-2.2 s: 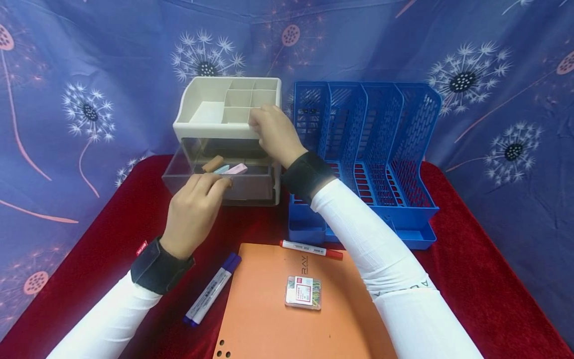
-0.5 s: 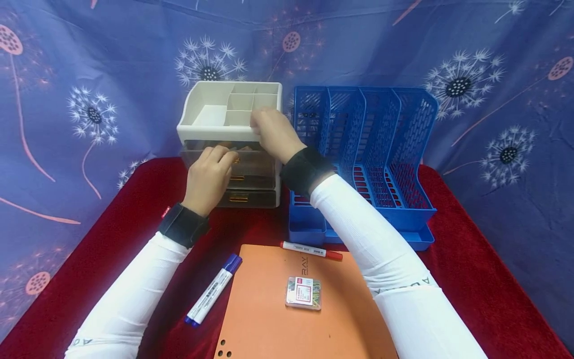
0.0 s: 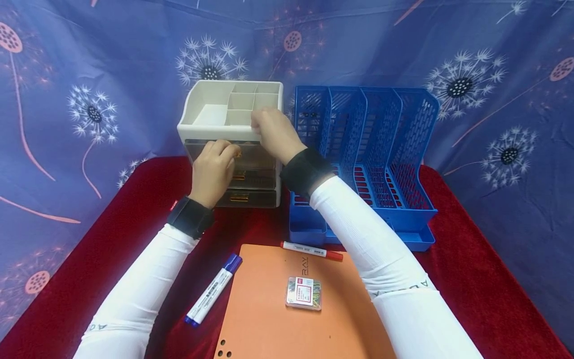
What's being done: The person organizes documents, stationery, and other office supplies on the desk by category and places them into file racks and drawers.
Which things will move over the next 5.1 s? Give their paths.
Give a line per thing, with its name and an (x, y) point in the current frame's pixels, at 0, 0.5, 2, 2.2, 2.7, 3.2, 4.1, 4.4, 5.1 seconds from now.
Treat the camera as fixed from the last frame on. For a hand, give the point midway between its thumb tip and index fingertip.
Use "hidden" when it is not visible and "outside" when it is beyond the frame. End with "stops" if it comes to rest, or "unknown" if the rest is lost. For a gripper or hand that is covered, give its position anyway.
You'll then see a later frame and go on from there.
translucent middle drawer with gold handle: (238, 178) (238, 178) (235, 177) (235, 177) (236, 177) (234, 181) (231, 191) (232, 193) (230, 199)
left hand: (236, 152) (237, 152) (244, 175) (241, 174) (240, 175) (241, 183) (239, 201) (239, 204) (237, 212)

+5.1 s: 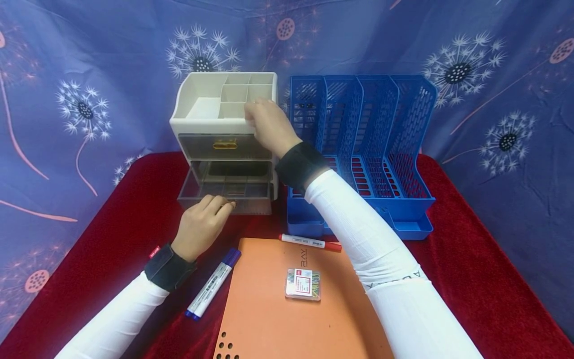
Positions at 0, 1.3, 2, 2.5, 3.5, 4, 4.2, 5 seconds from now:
white marker with blue cap: (211, 282) (211, 282) (211, 282) (211, 282) (211, 281) (211, 279) (212, 277) (216, 266)
left hand: (233, 207) (235, 218) (235, 241) (223, 261) (220, 275) (219, 275) (221, 273) (227, 266)

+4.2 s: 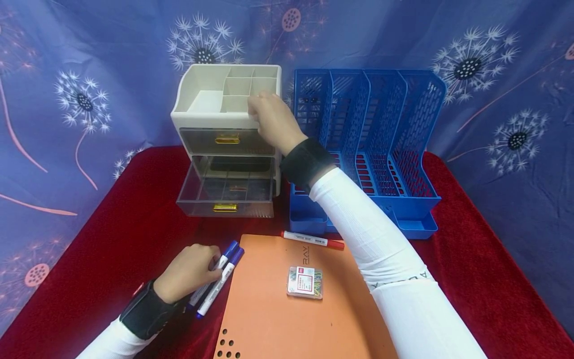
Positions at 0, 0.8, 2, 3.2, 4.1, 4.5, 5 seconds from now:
white marker with blue cap: (213, 274) (218, 264) (231, 242) (233, 186) (237, 193) (237, 198) (233, 201)
left hand: (223, 271) (229, 264) (241, 243) (239, 183) (245, 191) (244, 197) (242, 200)

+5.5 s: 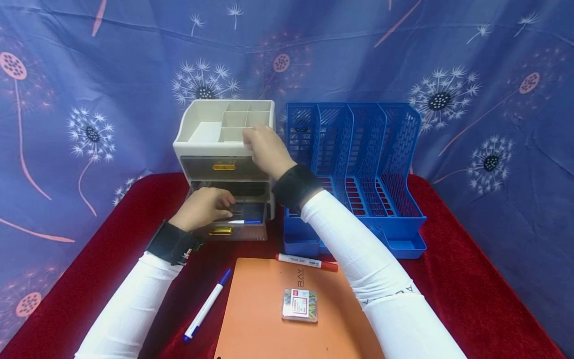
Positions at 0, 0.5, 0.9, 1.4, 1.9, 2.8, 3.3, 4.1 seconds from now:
white marker with blue cap: (208, 304) (208, 304) (208, 304) (208, 304) (208, 303) (209, 296) (202, 278) (197, 239)
left hand: (235, 210) (228, 217) (231, 252) (220, 291) (219, 296) (218, 291) (217, 274) (214, 233)

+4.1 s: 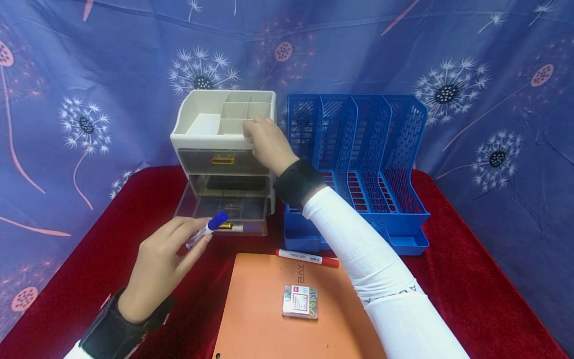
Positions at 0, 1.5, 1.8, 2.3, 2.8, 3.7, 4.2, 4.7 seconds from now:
white marker with blue cap: (196, 238) (218, 200) (221, 207) (226, 213) stops
left hand: (213, 232) (232, 198) (233, 204) (234, 215) (234, 215) (269, 214) (306, 262) (307, 258)

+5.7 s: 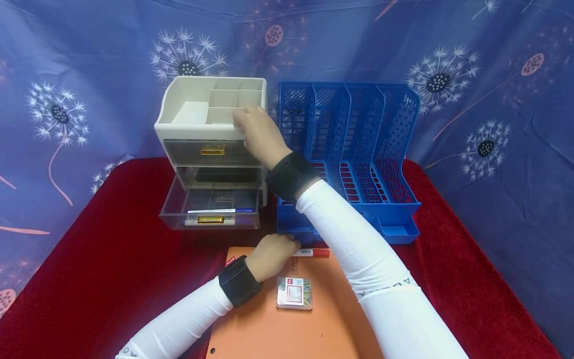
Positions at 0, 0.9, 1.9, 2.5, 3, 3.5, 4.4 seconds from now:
white marker with red cap: (298, 252) (292, 246) (227, 192) (216, 190) (219, 195) (220, 198) (222, 203)
left hand: (298, 255) (286, 247) (218, 196) (211, 194) (213, 198) (215, 200) (217, 204)

